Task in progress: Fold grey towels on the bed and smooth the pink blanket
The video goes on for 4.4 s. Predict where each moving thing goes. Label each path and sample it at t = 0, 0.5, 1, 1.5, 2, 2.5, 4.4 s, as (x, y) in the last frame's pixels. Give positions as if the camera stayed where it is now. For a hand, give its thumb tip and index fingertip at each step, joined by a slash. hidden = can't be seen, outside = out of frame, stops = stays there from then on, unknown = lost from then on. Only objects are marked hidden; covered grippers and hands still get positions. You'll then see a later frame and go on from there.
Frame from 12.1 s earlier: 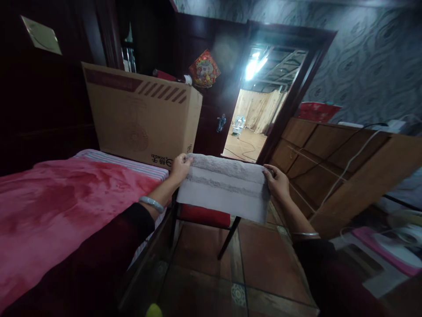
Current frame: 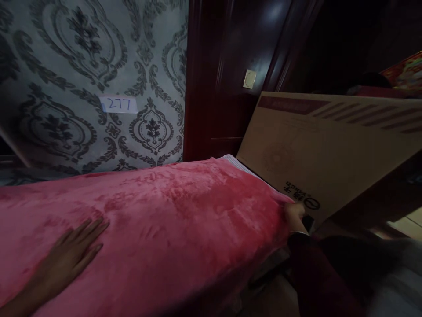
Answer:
pink fleece blanket: hidden (137, 227) (140, 215) (146, 207) (143, 211) (143, 212) (150, 210)
left hand: (96, 244)/(107, 224) (122, 220)/(125, 207) (186, 193)/(185, 185) stops

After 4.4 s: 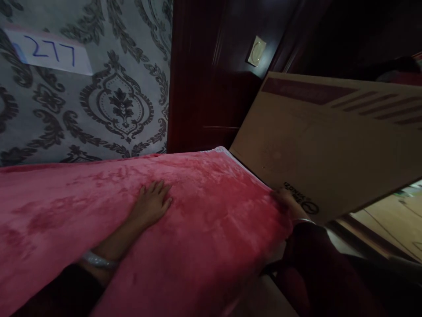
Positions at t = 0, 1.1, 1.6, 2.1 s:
pink fleece blanket: (109, 227) (113, 268) (72, 301) (67, 312)

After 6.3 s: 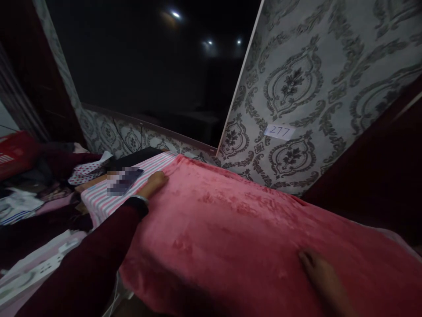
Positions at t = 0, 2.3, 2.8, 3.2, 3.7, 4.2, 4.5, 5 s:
pink fleece blanket: (251, 242) (248, 224) (245, 237) (253, 241) (266, 249) (267, 262) (271, 264) (273, 278)
left hand: (168, 176)/(165, 179) (180, 163)/(175, 165) unknown
right hand: (300, 250)/(295, 253) (293, 199)/(293, 199) (287, 200)/(285, 201) (290, 222)/(288, 216) outside/(331, 290) outside/(343, 301) outside/(344, 302) outside/(340, 297)

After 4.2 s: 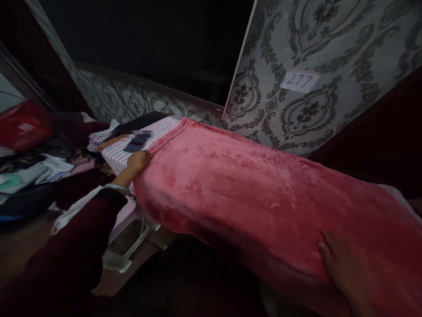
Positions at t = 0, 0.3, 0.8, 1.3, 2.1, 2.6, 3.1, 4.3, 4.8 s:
pink fleece blanket: (260, 195) (264, 196) (264, 205) (268, 203) (268, 203) (268, 205) (258, 204) (263, 213) (260, 215)
left hand: (151, 155)/(148, 158) (148, 158)/(142, 161) (137, 162)/(134, 164) (179, 158)/(176, 147) (176, 163)/(174, 153) (160, 153)/(158, 149) (155, 160)/(154, 154) (150, 154)/(155, 153) (154, 160)/(157, 159)
right hand: (319, 246)/(319, 230) (319, 243)/(320, 230) (318, 239)/(318, 227) (317, 235)/(316, 222) (314, 243)/(312, 228) (315, 247)/(313, 230) (319, 246)/(318, 230) (318, 244)/(318, 229) (324, 246)/(324, 232)

